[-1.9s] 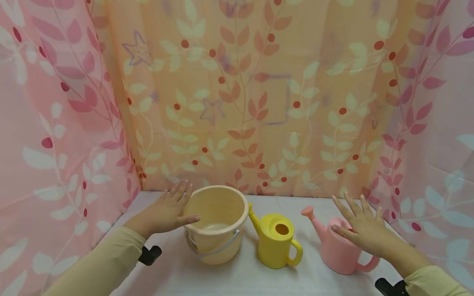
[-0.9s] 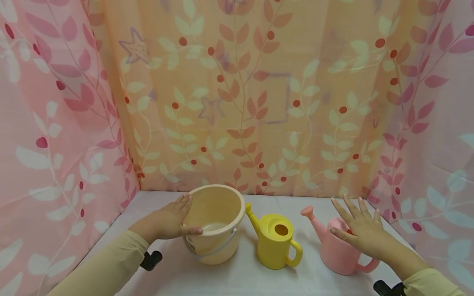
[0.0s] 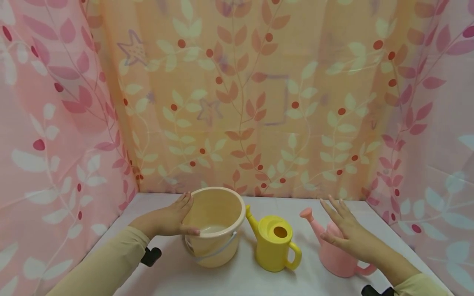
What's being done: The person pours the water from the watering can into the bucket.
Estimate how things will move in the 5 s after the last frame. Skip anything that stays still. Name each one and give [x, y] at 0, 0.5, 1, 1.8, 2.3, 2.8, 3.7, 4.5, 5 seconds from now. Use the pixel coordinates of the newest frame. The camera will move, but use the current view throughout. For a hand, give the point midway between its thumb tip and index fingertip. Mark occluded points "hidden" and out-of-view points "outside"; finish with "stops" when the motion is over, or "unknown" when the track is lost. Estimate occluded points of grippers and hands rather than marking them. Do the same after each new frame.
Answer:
yellow watering can: [273, 244] [273, 244] [273, 244] [273, 243] [273, 242] [274, 243] [290, 240] [300, 219] [296, 211]
right hand: [322, 219] [307, 228] [297, 237] [291, 252] [291, 256] [294, 254] [311, 243] [324, 223] [320, 210]

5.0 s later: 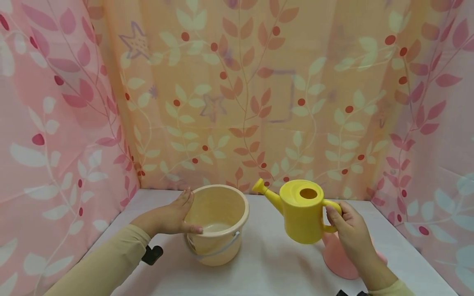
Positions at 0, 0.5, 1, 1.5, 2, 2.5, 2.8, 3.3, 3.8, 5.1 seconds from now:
yellow watering can: [302, 212] [290, 205] [281, 201] [276, 199] [275, 199] [275, 199] [275, 200] stops
right hand: [327, 211] [314, 201] [303, 194] [295, 188] [290, 187] [290, 188] [289, 188] [287, 186] [283, 185] [280, 185]

